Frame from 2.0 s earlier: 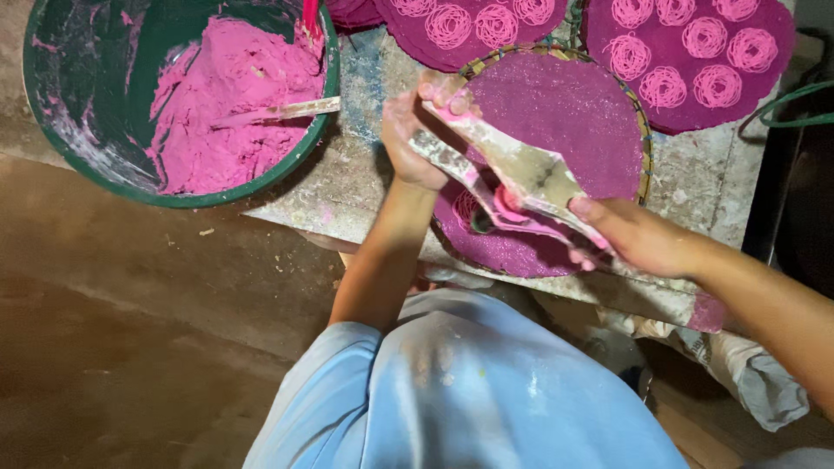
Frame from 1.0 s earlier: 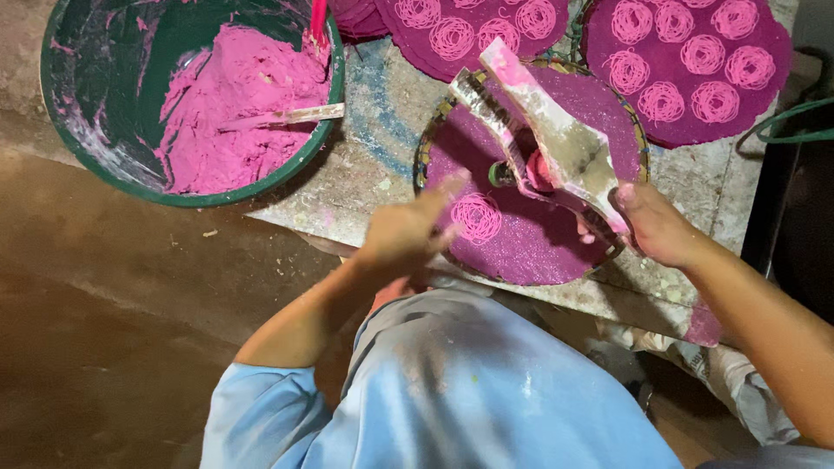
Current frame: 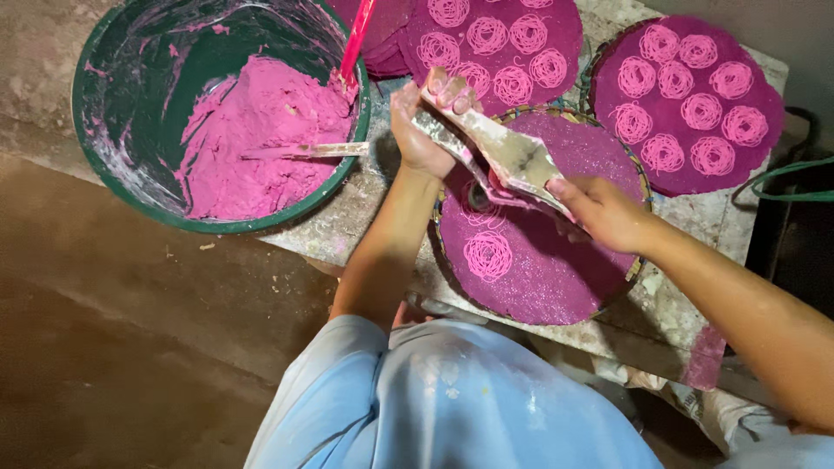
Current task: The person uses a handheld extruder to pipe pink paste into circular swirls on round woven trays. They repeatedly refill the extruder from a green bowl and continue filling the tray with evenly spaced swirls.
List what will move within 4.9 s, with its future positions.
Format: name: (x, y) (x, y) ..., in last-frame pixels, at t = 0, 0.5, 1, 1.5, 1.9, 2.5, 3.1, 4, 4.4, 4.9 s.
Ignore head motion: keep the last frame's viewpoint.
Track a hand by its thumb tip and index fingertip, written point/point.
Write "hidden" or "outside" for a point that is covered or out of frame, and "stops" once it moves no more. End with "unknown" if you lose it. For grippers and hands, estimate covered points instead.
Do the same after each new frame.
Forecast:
handheld paste extruder: (508, 162) (536, 150) (559, 145) (550, 121) (550, 106) (566, 105) (605, 116) (679, 251) (410, 243) (183, 395)
left hand: (413, 85)/(430, 99) (460, 96)/(490, 107) (475, 178)/(471, 135) (455, 17)/(477, 49) (459, 13)/(480, 41) (490, 35)/(533, 60) (491, 155)/(498, 117) (238, 241)/(285, 210) (247, 353)/(268, 279) (136, 372)/(210, 308)
right hand: (561, 181)/(556, 212) (593, 167)/(581, 198) (613, 173)/(593, 202) (589, 147)/(593, 178) (597, 129)/(599, 155) (616, 121)/(611, 153) (656, 146)/(627, 174) (679, 326)/(608, 291) (429, 314)/(439, 260) (236, 399)/(271, 348)

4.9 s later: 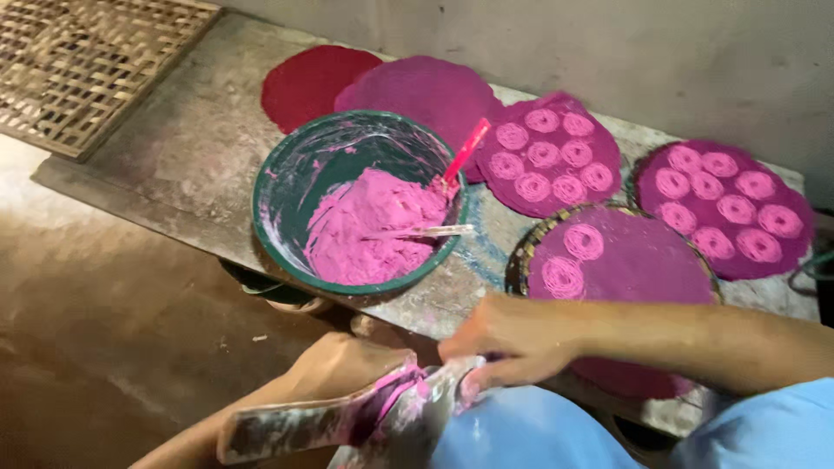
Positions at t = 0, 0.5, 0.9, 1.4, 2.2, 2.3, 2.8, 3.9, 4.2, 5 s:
handheld paste extruder: (397, 406) (324, 270) (292, 195) (271, 189) (268, 194) (282, 200) (373, 235) (354, 206) (356, 237) (536, 283)
flat paste-covered spreading stick: (424, 232) (413, 226) (405, 221) (345, 200) (409, 238) (410, 219) hidden (422, 224) (429, 234) (445, 260)
left hand: (353, 387)/(401, 340) (268, 280)/(313, 265) (311, 217)/(310, 211) (295, 201)/(287, 199) (288, 203)/(272, 189) (302, 205)/(272, 185) (392, 249)/(388, 221) (351, 205)/(319, 163) (368, 256)/(367, 232) (486, 321)/(503, 300)
right hand: (465, 399)/(472, 366) (462, 206)/(460, 191) (422, 215)/(420, 174) (354, 189)/(330, 185) (411, 232)/(409, 231) (436, 213)/(436, 217) (415, 244)/(404, 235) (439, 224)/(440, 225) (402, 250)/(394, 240) (652, 233)/(617, 155)

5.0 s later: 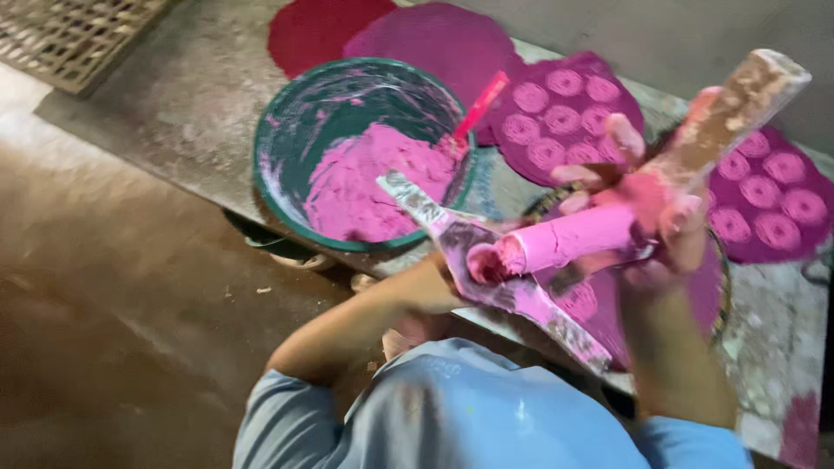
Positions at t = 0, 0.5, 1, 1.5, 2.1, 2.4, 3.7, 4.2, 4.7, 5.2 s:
handheld paste extruder: (541, 250) (666, 346) (766, 352) (711, 336) (727, 338) (724, 321) (680, 269) (694, 265) (686, 249) (725, 286)
left hand: (486, 286)/(505, 267) (635, 372)/(652, 345) (716, 333)/(790, 254) (636, 236)/(652, 235) (649, 238)/(662, 238) (663, 217)/(704, 227) (606, 173)/(623, 190) (613, 171)/(626, 187) (631, 204)/(641, 229) (661, 243)/(651, 216)
right hand: (673, 202)/(644, 114) (739, 409)/(765, 345) outside/(767, 395) (751, 382)/(722, 419) (770, 384)/(759, 428) (784, 367)/(752, 396) (723, 301)/(708, 336) (736, 295)/(723, 327) (744, 280)/(717, 298) (794, 335)/(748, 363)

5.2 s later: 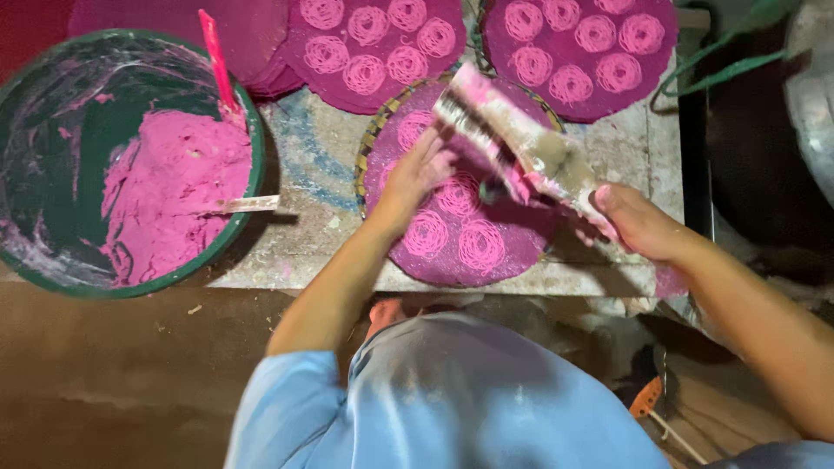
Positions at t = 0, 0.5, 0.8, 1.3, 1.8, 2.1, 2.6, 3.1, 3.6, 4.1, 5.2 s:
handheld paste extruder: (537, 159) (550, 189) (559, 178) (570, 174) (587, 153) (550, 168) (528, 129) (533, 115) (542, 108) (619, 146) (455, 160)
left hand: (430, 150)/(431, 116) (449, 94)/(478, 111) (453, 79)/(485, 91) (479, 91)/(520, 92) (524, 187)/(511, 173) (458, 80)/(481, 100) (422, 59)/(444, 74) (428, 41)/(451, 53) (495, 85)/(502, 91) (414, 173)/(381, 108) (49, 285)/outside
right hand: (596, 189)/(576, 225) (599, 207)/(595, 237) (608, 199)/(603, 218) (621, 196)/(618, 220) (640, 180)/(629, 215) (600, 183)/(591, 216) (563, 142)/(572, 170) (578, 127)/(588, 152) (585, 123)/(576, 140) (630, 197)/(601, 203) (473, 199)/(442, 204)

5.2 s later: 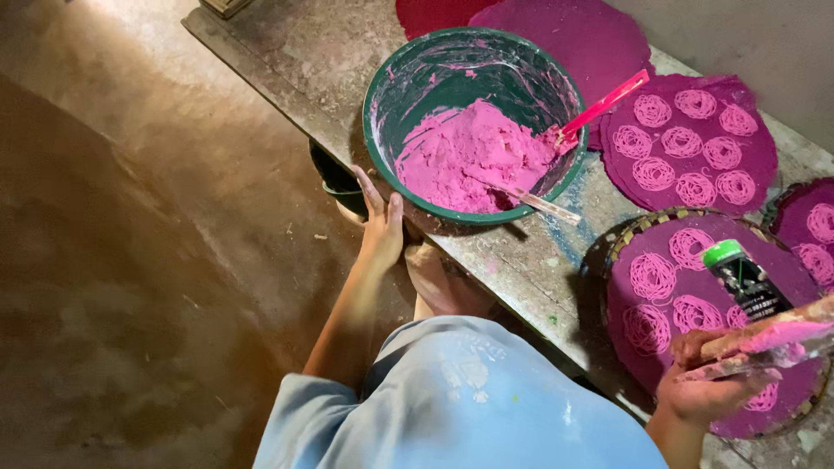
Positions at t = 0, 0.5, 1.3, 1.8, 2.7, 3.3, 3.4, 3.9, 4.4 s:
handheld paste extruder: (775, 332) (772, 375) outside (486, 368) (423, 41) (419, 22) (436, 33) (386, 40) (379, 94)
red spatula: (597, 111) (597, 111) (597, 111) (597, 111) (597, 111) (597, 111) (597, 111) (597, 111) (570, 127)
left hand: (395, 191)/(352, 164) (384, 162)/(337, 145) outside (487, 369)/(509, 356) (427, 72)/(427, 59) (437, 40)/outside (445, 49)/outside (401, 64)/(396, 32) (388, 121)/(391, 107)
right hand: (781, 380)/(710, 353) (761, 429)/(702, 409) outside outside (440, 107)/(447, 85) (463, 130)/(469, 93) (457, 118)/(456, 93) (486, 81)/(487, 25) (570, 140)/(591, 107)

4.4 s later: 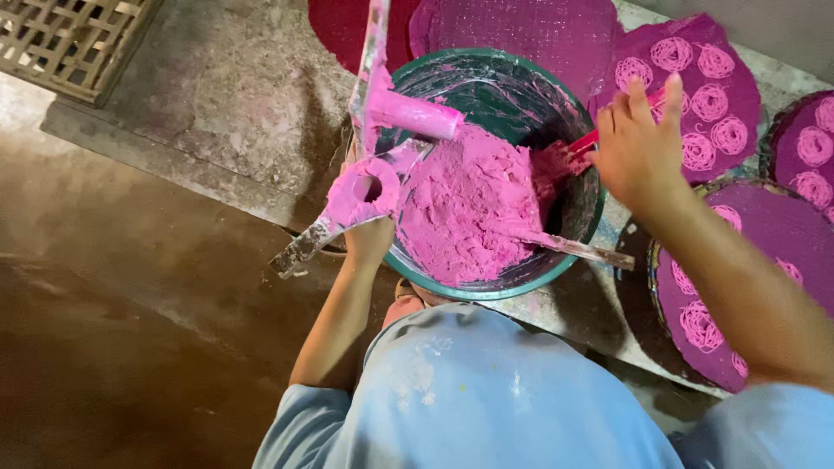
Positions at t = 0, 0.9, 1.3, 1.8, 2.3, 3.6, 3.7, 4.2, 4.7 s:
handheld paste extruder: (371, 172) (374, 156) (374, 160) (374, 164) (372, 155) (374, 151) (374, 152) (375, 147) (376, 144)
red spatula: (586, 143) (535, 97) (488, 223) (562, 177) hidden (559, 180) (568, 138) (520, 93) (487, 126)
left hand: (391, 198)/(391, 184) (397, 165)/(392, 166) (392, 164)/(390, 171) (392, 178)/(388, 171) (395, 158)/(393, 164) (394, 162)/(392, 161) (397, 160)/(392, 165) (397, 149)/(394, 156) (396, 143)/(392, 158)
right hand: (594, 162)/(610, 123) (517, 120)/(505, 119) (518, 232)/(496, 224) (630, 182)/(594, 173) (486, 124)/(494, 119) (625, 169)/(575, 168) (625, 133)/(593, 135) (531, 95)/(523, 93) (501, 120)/(499, 118)

